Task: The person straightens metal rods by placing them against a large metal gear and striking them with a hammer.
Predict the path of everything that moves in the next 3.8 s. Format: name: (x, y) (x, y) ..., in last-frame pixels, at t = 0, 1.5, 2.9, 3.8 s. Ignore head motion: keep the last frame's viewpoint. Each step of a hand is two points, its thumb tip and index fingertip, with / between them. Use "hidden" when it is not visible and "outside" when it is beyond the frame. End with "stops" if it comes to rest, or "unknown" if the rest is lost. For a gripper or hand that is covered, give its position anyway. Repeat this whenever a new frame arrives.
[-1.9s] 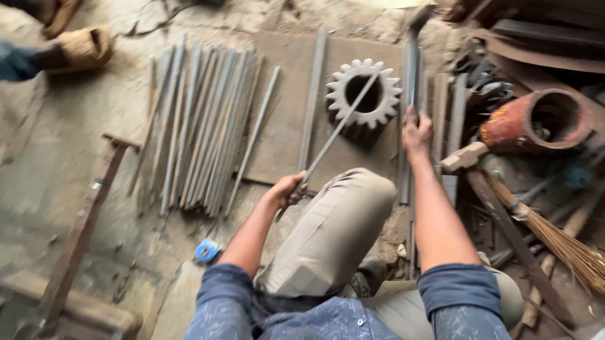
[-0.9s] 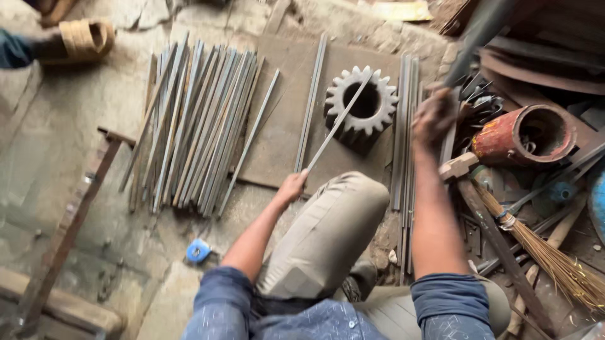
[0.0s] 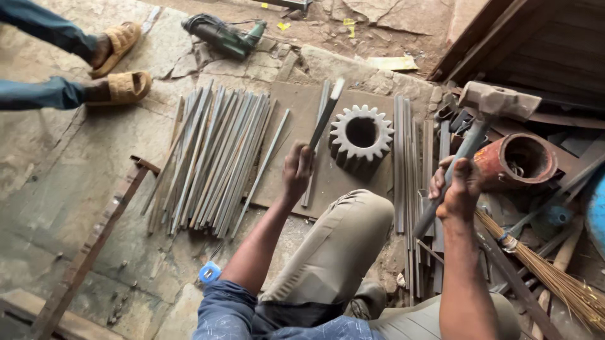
steel-handled hammer: (468, 151) (385, 229) (386, 216) (369, 135)
thin square metal rod: (321, 123) (357, 134) (344, 133) (322, 168)
left hand: (306, 148)/(311, 157) (361, 143)/(362, 153) (331, 175)/(334, 184) (288, 224)/(288, 235)
right hand: (466, 161)/(447, 164) (383, 236)/(380, 238) (385, 216)/(381, 221) (371, 148)/(368, 152)

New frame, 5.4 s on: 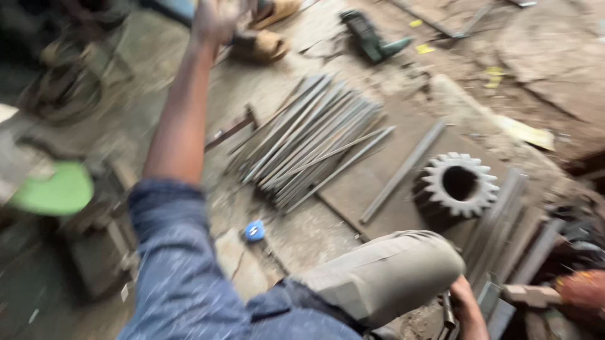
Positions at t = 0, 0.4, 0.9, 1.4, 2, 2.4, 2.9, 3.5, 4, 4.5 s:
steel-handled hammer: (448, 312) (455, 269) (466, 283) (464, 275) (464, 275) (464, 274) (463, 271) (465, 272) stops
left hand: (261, 20)/(251, 5) (350, 179)/(347, 168) (290, 55)/(259, 28) (372, 136)/(360, 128) (365, 228)/(359, 216) (371, 233)/(365, 219) (366, 238)/(361, 226) (364, 235)/(362, 224) (366, 233)/(363, 221) (369, 231)/(367, 220)
right hand: (436, 269)/(441, 258) (462, 282)/(472, 261) (465, 280)/(473, 272) (466, 270)/(476, 265) (468, 270)/(477, 265) (468, 266)/(476, 263) (467, 263)/(474, 262) (469, 262)/(477, 261) (471, 263)/(477, 260) (474, 264)/(483, 261)

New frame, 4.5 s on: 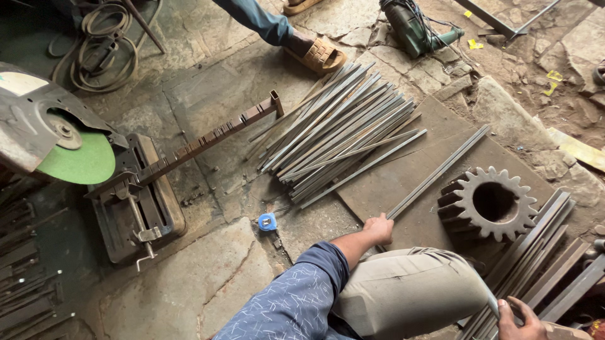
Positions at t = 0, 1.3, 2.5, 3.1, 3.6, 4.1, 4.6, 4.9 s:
steel-handled hammer: (493, 302) (489, 284) (494, 286) (474, 307) (464, 319) (429, 301) (531, 293) (482, 242)
thin square metal rod: (436, 176) (473, 174) (504, 171) (509, 215) (528, 204) (512, 197) (470, 199) (470, 206)
left hand: (389, 239)/(388, 228) (398, 208)/(397, 194) (431, 187)/(420, 189) (470, 232)/(459, 237) (506, 215)/(520, 228) (500, 207)/(501, 226) (415, 225)/(407, 236) (413, 229)/(404, 239)
right hand: (501, 297)/(511, 296) (501, 295)/(510, 294) (517, 282)/(521, 279) (498, 314)/(494, 304) (503, 336)/(503, 325) (414, 322)/(404, 326) (492, 319)/(481, 312) (471, 270)/(467, 270)

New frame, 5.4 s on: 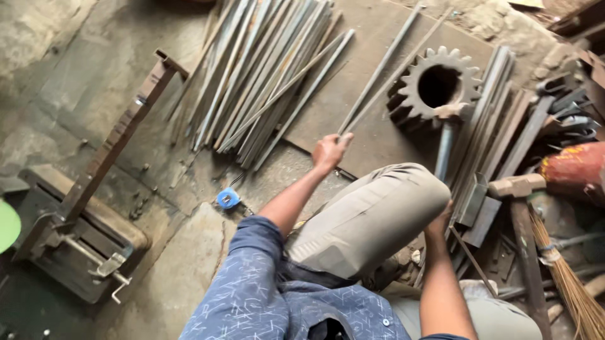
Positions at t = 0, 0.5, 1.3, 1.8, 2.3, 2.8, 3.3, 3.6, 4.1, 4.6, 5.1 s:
steel-handled hammer: (443, 156) (450, 153) (469, 188) (512, 79) (420, 84) (371, 95) (403, 89) (406, 89) (403, 89) (410, 54) (359, 55)
thin square metal rod: (392, 79) (265, 64) (235, 57) stops
left hand: (353, 134)/(343, 144) (295, 114)/(258, 92) (477, 92)/(471, 63) (447, 53)/(438, 36) (376, 10)/outside (345, 40)/(339, 10) (373, 112)/(380, 66) (388, 105)/(385, 92) (403, 95)/(404, 75) (411, 51)/(399, 23) (355, 51)/(354, 45)
right hand: (435, 192)/(429, 191) (423, 185)/(426, 191) (460, 169)/(467, 178) (548, 49)/(539, 68) (411, 74)/(414, 75) (354, 89)/(356, 87) (385, 80)/(389, 83) (396, 77)/(395, 87) (446, 60)/(427, 81) (432, 31)/(422, 47) (383, 15)/(373, 35)

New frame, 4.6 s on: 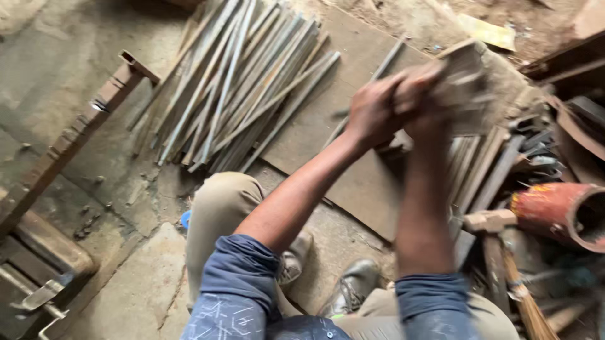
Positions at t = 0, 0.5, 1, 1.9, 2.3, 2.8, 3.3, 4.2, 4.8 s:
steel-handled hammer: (416, 99) (361, 89) (393, 57) (342, 83) (327, 92) (321, 77) (334, 70) (303, 76) (248, 125)
left hand: (420, 99)/(410, 68) (359, 85)/(358, 78) (390, 59)/(392, 38) (329, 90)/(328, 91) (318, 103)/(308, 91) (338, 92)/(339, 69) (338, 79)/(337, 55) (309, 55)/(302, 36) (375, 54)/(384, 20)
right hand: (439, 79)/(426, 92) (394, 57)/(381, 74) (427, 31)/(416, 46) (320, 76)/(327, 88) (311, 82)/(320, 77) (303, 76)/(310, 75) (305, 68)/(349, 26) (350, 35)/outside (373, 74)/(436, 2)

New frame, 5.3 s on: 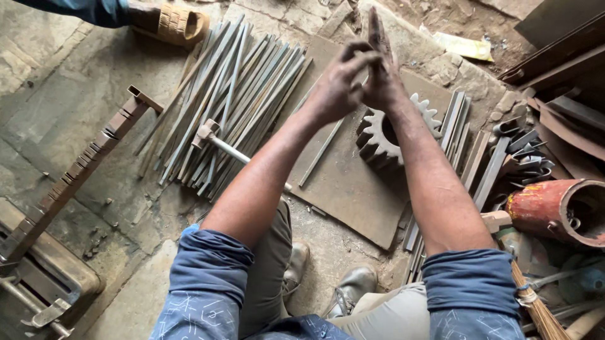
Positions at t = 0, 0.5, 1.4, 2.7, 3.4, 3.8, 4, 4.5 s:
left hand: (353, 79)/(378, 51) (358, 92)/(357, 88) (371, 74)/(371, 54) (335, 40)/outside (341, 61)/(352, 33) (360, 81)/(387, 63) (373, 95)/(396, 81) (355, 73)/(366, 61)
right hand: (349, 81)/(376, 18) (349, 94)/(392, 8) (349, 74)/(376, 14) (328, 51)/(349, 11) (358, 103)/(355, 32) (352, 100)/(372, 11) (359, 85)/(381, 4) (366, 77)/(380, 5)

